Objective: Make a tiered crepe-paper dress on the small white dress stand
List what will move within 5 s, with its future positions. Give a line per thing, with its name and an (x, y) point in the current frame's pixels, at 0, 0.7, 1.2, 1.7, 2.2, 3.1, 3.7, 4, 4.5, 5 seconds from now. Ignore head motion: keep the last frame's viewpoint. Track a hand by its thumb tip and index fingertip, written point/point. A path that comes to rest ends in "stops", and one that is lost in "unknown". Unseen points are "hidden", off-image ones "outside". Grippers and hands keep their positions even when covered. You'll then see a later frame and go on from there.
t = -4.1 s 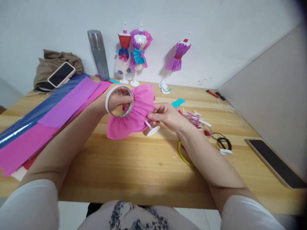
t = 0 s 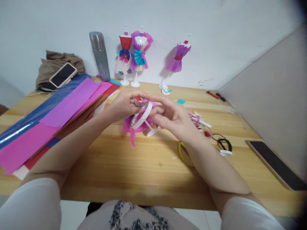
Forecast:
white double-sided tape roll: (141, 115) (163, 113) (167, 110) (168, 107) (168, 110) (167, 100) (181, 83) (179, 82) (178, 83) (176, 91)
pleated pink crepe-paper strip: (136, 126) (157, 132) (164, 132) (157, 126) (160, 129) (149, 114) (150, 97) (149, 95) (147, 100) (143, 103)
left hand: (147, 111)/(148, 101) (140, 103)/(145, 90) (144, 117)/(148, 108) (145, 109)/(147, 102) (147, 113)/(143, 107) (138, 100)/(129, 98) (136, 97)/(130, 95) (133, 94)/(127, 92) (130, 88)/(123, 86) (127, 91)/(121, 89)
right hand: (149, 118)/(143, 100) (172, 107)/(161, 96) (175, 101)/(164, 92) (177, 100)/(166, 91) (176, 100)/(165, 94) (172, 97)/(167, 93) (184, 85)/(184, 76) (182, 84)/(182, 78) (186, 80)/(183, 78) (182, 85)/(182, 79)

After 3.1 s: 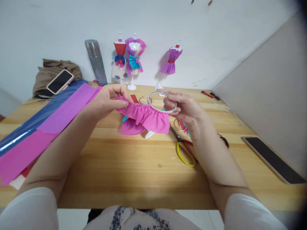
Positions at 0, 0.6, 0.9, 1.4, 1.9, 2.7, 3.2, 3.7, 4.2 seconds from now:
white double-sided tape roll: (162, 102) (174, 85) (172, 85) (171, 85) (169, 93) (170, 91) (168, 97) (162, 100) (161, 99)
pleated pink crepe-paper strip: (145, 116) (145, 100) (144, 98) (143, 102) (139, 106) (144, 109) (150, 122) (146, 127) (145, 125)
left hand: (133, 104)/(125, 102) (132, 100)/(126, 98) (129, 97)/(123, 96) (125, 92)/(118, 91) (123, 95)/(117, 93) (133, 101)/(130, 104) (144, 107)/(144, 104) (147, 114)/(140, 119) (148, 116)/(140, 121)
right hand: (166, 99)/(162, 96) (177, 87)/(176, 79) (175, 86)/(175, 81) (179, 83)/(176, 81) (174, 88)/(174, 81) (186, 84)/(187, 80) (186, 88)/(183, 85) (179, 93)/(176, 90) (174, 91)/(172, 88)

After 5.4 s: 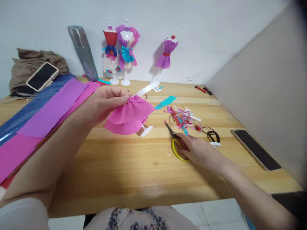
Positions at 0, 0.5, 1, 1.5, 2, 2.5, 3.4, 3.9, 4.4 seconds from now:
white double-sided tape roll: (148, 89) (149, 93) (153, 101) (153, 97) (158, 104) (160, 105) (155, 103) (159, 113) (165, 111)
pleated pink crepe-paper strip: (130, 112) (132, 115) (138, 123) (140, 126) (147, 135) (148, 135) (143, 130) (151, 144) (150, 146)
scissors with yellow and red handles: (177, 139) (189, 128) (185, 132) (180, 137) (176, 133) (173, 128) (193, 127) (193, 138) (182, 142)
left hand: (137, 97)/(126, 106) (136, 100)/(127, 107) (142, 109)/(131, 117) (146, 111)/(132, 120) (150, 123)/(138, 129) (153, 124)/(142, 128) (147, 116)/(135, 123) (155, 127)/(144, 130) (152, 121)/(150, 124)
right hand: (180, 145)/(176, 138) (194, 133)/(181, 128) unknown

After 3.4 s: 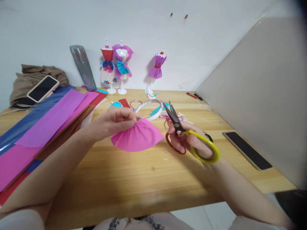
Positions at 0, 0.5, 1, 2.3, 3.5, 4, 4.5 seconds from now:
white double-sided tape roll: (149, 111) (155, 120) (160, 118) (156, 119) (159, 144) stops
pleated pink crepe-paper strip: (138, 135) (145, 147) (144, 149) (141, 144) (112, 117) (117, 121) (127, 149)
scissors with yellow and red handles: (183, 131) (185, 142) (176, 146) (186, 141) (164, 163) (173, 158) (171, 167)
left hand: (140, 123)/(131, 130) (147, 132)/(139, 136) (145, 127)/(143, 130) (146, 130)/(140, 133) (117, 100)/(113, 106) (124, 110)/(116, 114) (141, 125)/(137, 134)
right hand: (189, 138)/(172, 136) (187, 159)/(169, 144) (165, 161)/(161, 132) (188, 154)/(162, 139) (167, 162)/(153, 156) (176, 158)/(160, 143) (151, 134)/(145, 113)

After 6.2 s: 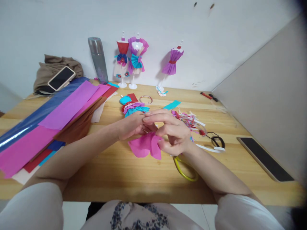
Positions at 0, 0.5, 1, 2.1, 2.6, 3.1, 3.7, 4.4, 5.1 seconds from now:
pleated pink crepe-paper strip: (146, 144) (152, 145) (157, 122) (143, 122) (142, 125) (138, 115) (148, 122) (161, 132) (162, 131)
left hand: (155, 126)/(155, 125) (155, 120)/(157, 120) (155, 122)/(154, 109) (146, 114)/(145, 118) (140, 116)/(140, 118) (141, 105)/(136, 105) (146, 110)/(144, 110) (154, 125)/(158, 129) (159, 181)/(153, 184)
right hand: (152, 140)/(160, 146) (157, 136)/(160, 139) (158, 108)/(161, 110) (148, 117)/(150, 118) (148, 123)/(143, 120) (143, 128)/(139, 117) (158, 125)/(156, 125) (172, 130)/(170, 132) (174, 127)/(160, 117)

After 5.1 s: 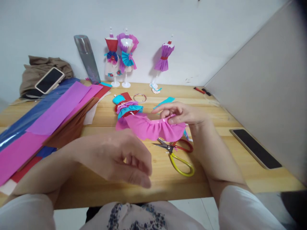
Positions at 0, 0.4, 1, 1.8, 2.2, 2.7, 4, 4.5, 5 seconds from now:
pleated pink crepe-paper strip: (154, 129) (157, 133) (149, 128) (144, 118) (150, 138) (150, 138) (142, 144) (140, 148) (136, 148)
left hand: (149, 183)/(144, 186) (133, 122)/(139, 109) (128, 116)/(134, 113) (122, 120)/(126, 111) (125, 121)/(125, 122) (131, 132)/(126, 139) (125, 158)/(135, 141) (121, 168)/(125, 145) (112, 161)/(117, 144)
right hand: (166, 125)/(153, 115) (163, 129)/(149, 119) (157, 121)/(146, 114) (149, 116)/(142, 109) (158, 133)/(140, 121) (158, 135)/(143, 126) (151, 125)/(145, 117) (145, 128)/(142, 123) (145, 126)/(141, 122)

